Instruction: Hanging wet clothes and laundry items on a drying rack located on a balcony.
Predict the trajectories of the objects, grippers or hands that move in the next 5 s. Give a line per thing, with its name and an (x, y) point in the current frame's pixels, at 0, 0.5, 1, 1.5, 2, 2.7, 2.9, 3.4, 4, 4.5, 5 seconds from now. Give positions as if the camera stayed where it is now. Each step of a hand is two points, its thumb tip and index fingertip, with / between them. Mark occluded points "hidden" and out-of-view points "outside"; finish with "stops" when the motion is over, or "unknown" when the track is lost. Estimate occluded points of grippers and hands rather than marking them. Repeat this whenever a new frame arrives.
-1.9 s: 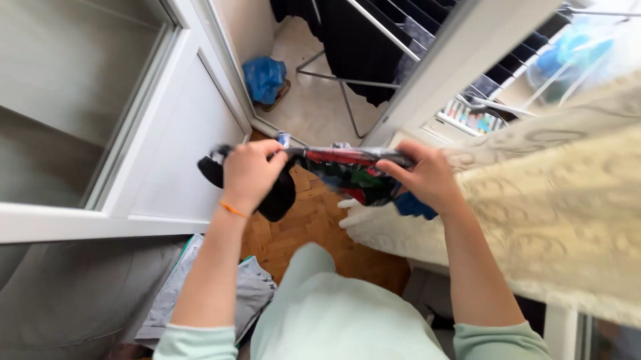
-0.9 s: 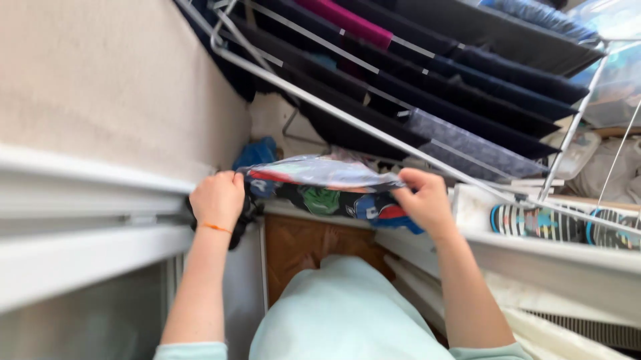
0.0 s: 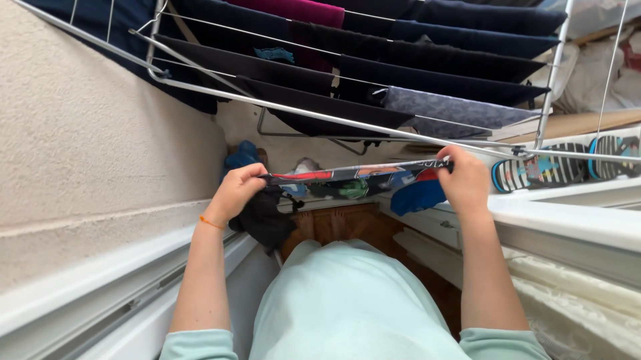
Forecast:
superhero print garment: (351, 181) (332, 166) (326, 164) (332, 175) (313, 168) (322, 172) (320, 184) (327, 82) (329, 195) (335, 111) (333, 124)
blue underwear: (416, 197) (400, 185) (424, 177) (408, 184) (417, 186) (414, 183) (431, 191) (405, 166) (416, 176) (381, 177) (390, 164)
black bra: (264, 217) (253, 199) (235, 210) (237, 209) (238, 202) (232, 213) (230, 222) (224, 215) (232, 217) (269, 123) (259, 145)
left hand: (264, 182)/(264, 182) (248, 165)/(245, 165) (216, 159)/(213, 160) (247, 178)/(244, 175) (212, 155)/(216, 168) (230, 181)/(226, 178) (222, 184)/(224, 180) (240, 198)/(236, 200) (229, 186)/(225, 191) (250, 97)/(254, 90) (274, 127)/(267, 111)
right hand: (435, 165)/(441, 156) (424, 146)/(416, 144) (431, 156)/(430, 151) (421, 160)/(429, 154) (409, 168)/(412, 178) (422, 159)/(413, 150) (412, 166)/(403, 162) (404, 210)/(402, 211) (432, 194)/(428, 203) (410, 133)/(412, 126) (375, 151)/(394, 140)

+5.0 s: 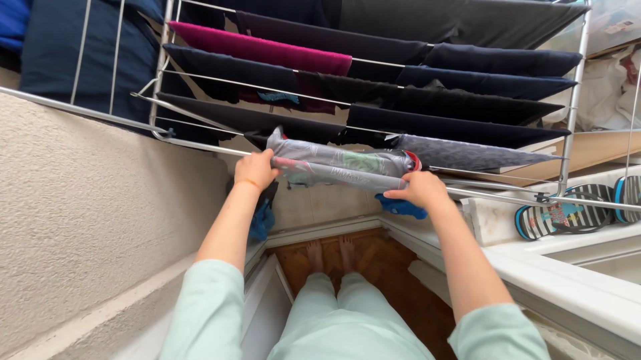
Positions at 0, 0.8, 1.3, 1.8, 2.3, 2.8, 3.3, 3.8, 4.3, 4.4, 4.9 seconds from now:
superhero print garment: (340, 165) (337, 177) (338, 173) (254, 159) (239, 152) stops
blue underwear: (403, 206) (414, 197) (394, 209) (398, 213) (363, 207) (387, 257) (406, 232) (302, 235) (248, 232) (244, 227) (225, 212)
black bra: (264, 190) (264, 189) (261, 187) (184, 186) (286, 227) (333, 279) (298, 238) (305, 278) (224, 265) (230, 259) (236, 248)
left hand: (279, 171)/(271, 154) (279, 181)/(262, 168) (249, 178)/(253, 146) (176, 166)/(174, 132) (309, 201)/(306, 178) (357, 260)/(354, 253) (362, 259)/(361, 236) (316, 249)/(299, 260) (265, 242)/(255, 256) (260, 238)/(250, 254) (239, 224)/(232, 241)
right hand: (387, 194)/(405, 179) (397, 207)/(409, 199) (404, 192)/(421, 171) (414, 226)/(424, 219) (395, 230)/(384, 214) (406, 261)/(413, 234) (378, 251)/(374, 237) (282, 159)/(274, 137) (223, 145)/(217, 123) (207, 141)/(200, 119) (178, 135)/(162, 113)

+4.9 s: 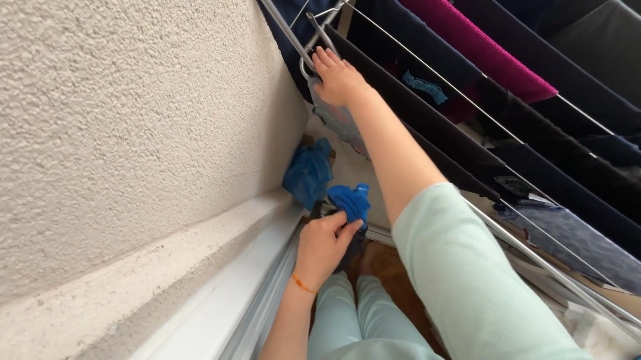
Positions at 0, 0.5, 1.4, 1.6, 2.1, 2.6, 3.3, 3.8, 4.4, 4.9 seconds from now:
blue underwear: (351, 202) (370, 208) outside outside (474, 255) (511, 236) (509, 186) (478, 105) (472, 100) (473, 101)
black bra: (346, 245) (361, 273) (432, 359) outside (355, 252) (377, 261) (447, 218) (403, 93) stops
left hand: (361, 224)/(342, 234) (365, 233)/(375, 218) outside/(511, 352) outside/(514, 356) (407, 243)/(405, 223) (418, 235)/(408, 216) (497, 172)/(487, 162) (440, 78)/(445, 73) (460, 47)/(461, 41) (464, 60)/(465, 48)
right hand: (317, 85)/(314, 54) (402, 197)/(394, 176) outside outside/(525, 356) (530, 299)/(544, 293) (607, 269)/(633, 258) (570, 220)/(569, 200) (525, 143)/(527, 133) (505, 129)/(506, 123) (500, 139)/(501, 135)

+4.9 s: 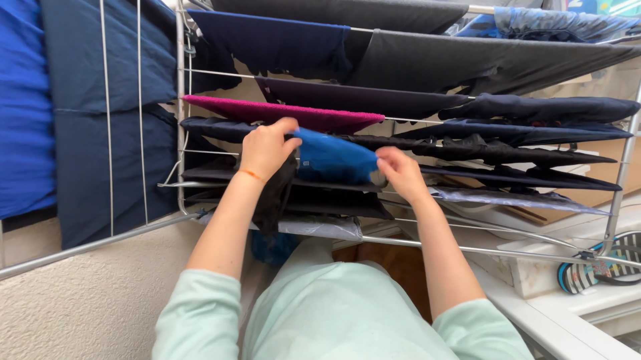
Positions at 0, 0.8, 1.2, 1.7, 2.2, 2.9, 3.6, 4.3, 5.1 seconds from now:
black bra: (272, 198) (292, 218) (341, 264) (348, 255) (371, 212) (381, 209) (397, 212) (279, 181) (252, 142)
black sock: hidden hidden (371, 225) (433, 239) (414, 128) (399, 130) (405, 123) stops
left hand: (302, 146)/(298, 136) (305, 171)/(307, 176) (361, 226)/(355, 218) (415, 240)/(408, 231) (398, 153)/(396, 151) (376, 149)/(380, 161) (336, 183)/(340, 187) (286, 214)/(278, 208) (242, 161)/(245, 153)
right hand: (375, 170)/(375, 163) (337, 180)/(336, 165) (365, 223)/(360, 215) (450, 209)/(455, 207) (425, 104)/(432, 93) (406, 121)/(400, 110) (428, 199)/(420, 186) (268, 177)/(263, 159) (251, 144)/(239, 123)

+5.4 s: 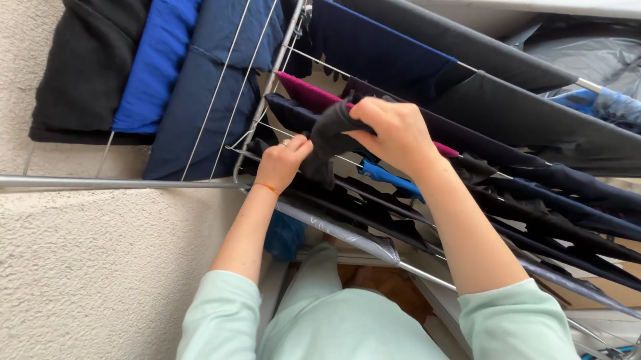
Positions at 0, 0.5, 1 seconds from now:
black bra: (329, 135) (321, 122) (295, 125)
left hand: (301, 153)/(307, 145) (288, 144)/(287, 139) (289, 148)/(280, 135)
right hand: (349, 132)/(359, 118) (345, 133)/(342, 122) (306, 126)/(307, 114)

